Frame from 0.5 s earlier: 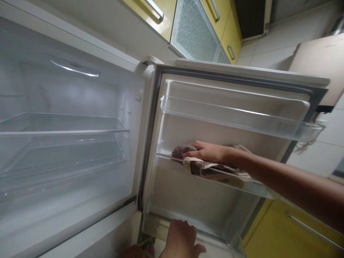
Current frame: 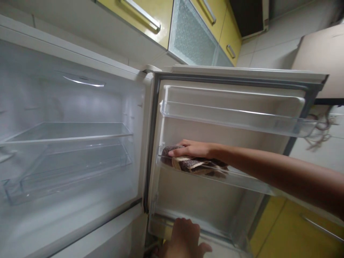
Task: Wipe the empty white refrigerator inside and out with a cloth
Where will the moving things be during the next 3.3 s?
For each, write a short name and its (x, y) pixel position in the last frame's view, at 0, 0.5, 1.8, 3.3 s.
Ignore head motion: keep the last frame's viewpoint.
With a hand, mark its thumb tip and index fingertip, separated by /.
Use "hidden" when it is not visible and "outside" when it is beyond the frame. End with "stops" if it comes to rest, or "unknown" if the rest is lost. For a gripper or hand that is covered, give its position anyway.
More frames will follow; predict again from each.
gray-brown cloth with cream trim: (192, 162) (208, 166) (215, 159) (214, 155)
white refrigerator door with clear shelves: (223, 158) (223, 159) (213, 153) (219, 158)
left hand: (212, 248)/(196, 236) (212, 249)/(197, 238) (212, 240)/(198, 230) (211, 247)/(195, 233)
right hand: (169, 154)/(177, 161) (177, 159)/(187, 163) (187, 155)/(191, 153) (191, 149)/(183, 137)

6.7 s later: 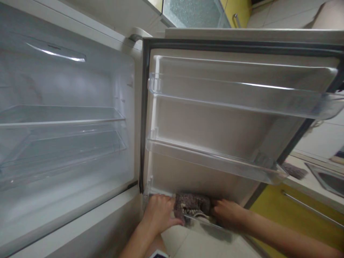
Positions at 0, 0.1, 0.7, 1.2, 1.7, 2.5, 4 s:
gray-brown cloth with cream trim: (192, 207) (188, 205) (170, 201) (158, 167) (204, 168) (208, 182) (124, 111)
white refrigerator door with clear shelves: (223, 140) (222, 138) (218, 141) (211, 133) (204, 132) (206, 132) (202, 138)
left hand: (183, 226)/(172, 207) (180, 226)/(173, 207) (168, 216)/(159, 205) (173, 207)/(163, 201) (174, 206)/(165, 199) (175, 204)/(167, 197) (176, 206)/(168, 195)
right hand: (218, 216)/(216, 219) (209, 214)/(203, 210) (180, 213)/(172, 206) (167, 171)/(161, 167) (214, 165)/(212, 158) (211, 183)/(212, 183) (133, 99)/(130, 95)

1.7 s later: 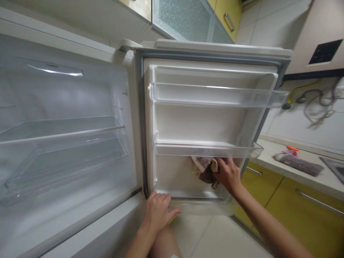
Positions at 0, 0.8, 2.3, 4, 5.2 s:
gray-brown cloth with cream trim: (206, 170) (213, 184) (118, 119) (223, 90) (206, 72)
white refrigerator door with clear shelves: (204, 133) (206, 133) (203, 139) (193, 143) hidden
left hand: (178, 212)/(169, 205) (179, 210)/(171, 202) (181, 211)/(172, 200) (176, 204)/(170, 199) unknown
right hand: (217, 166)/(214, 159) (216, 185)/(217, 185) (124, 106)/(123, 103) (219, 93)/(225, 94) (198, 51)/(200, 48)

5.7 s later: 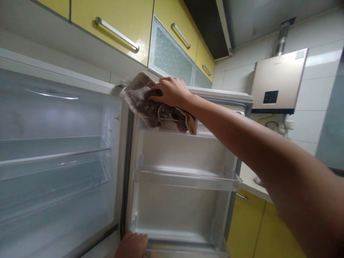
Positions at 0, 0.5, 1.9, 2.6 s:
gray-brown cloth with cream trim: (159, 108) (225, 113) (205, 127) (223, 109)
white refrigerator door with clear shelves: hidden hidden (183, 170) (179, 176)
right hand: (148, 98)/(153, 90) (219, 107)/(220, 100) (179, 111)/(182, 124) (217, 98)/(222, 90)

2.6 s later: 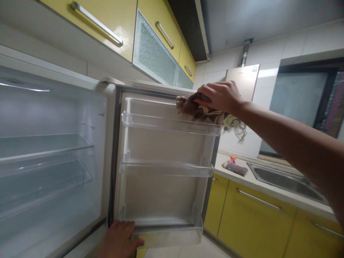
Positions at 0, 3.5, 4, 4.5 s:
gray-brown cloth with cream trim: (199, 109) outside outside outside
white refrigerator door with clear shelves: (164, 165) (163, 152) stops
left hand: (139, 238)/(135, 229) outside outside unknown

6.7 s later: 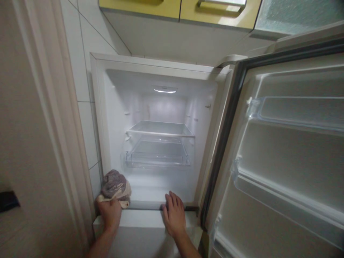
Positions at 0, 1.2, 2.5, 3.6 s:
gray-brown cloth with cream trim: (115, 188) (143, 65) (152, 218) (144, 200)
left hand: (114, 192)/(113, 184) (162, 79)/(172, 67) (141, 234)/(148, 215) (127, 207)/(133, 190)
right hand: (166, 205)/(165, 195) (166, 204)/(164, 195) (153, 227)/(142, 222) (133, 210)/(140, 198)

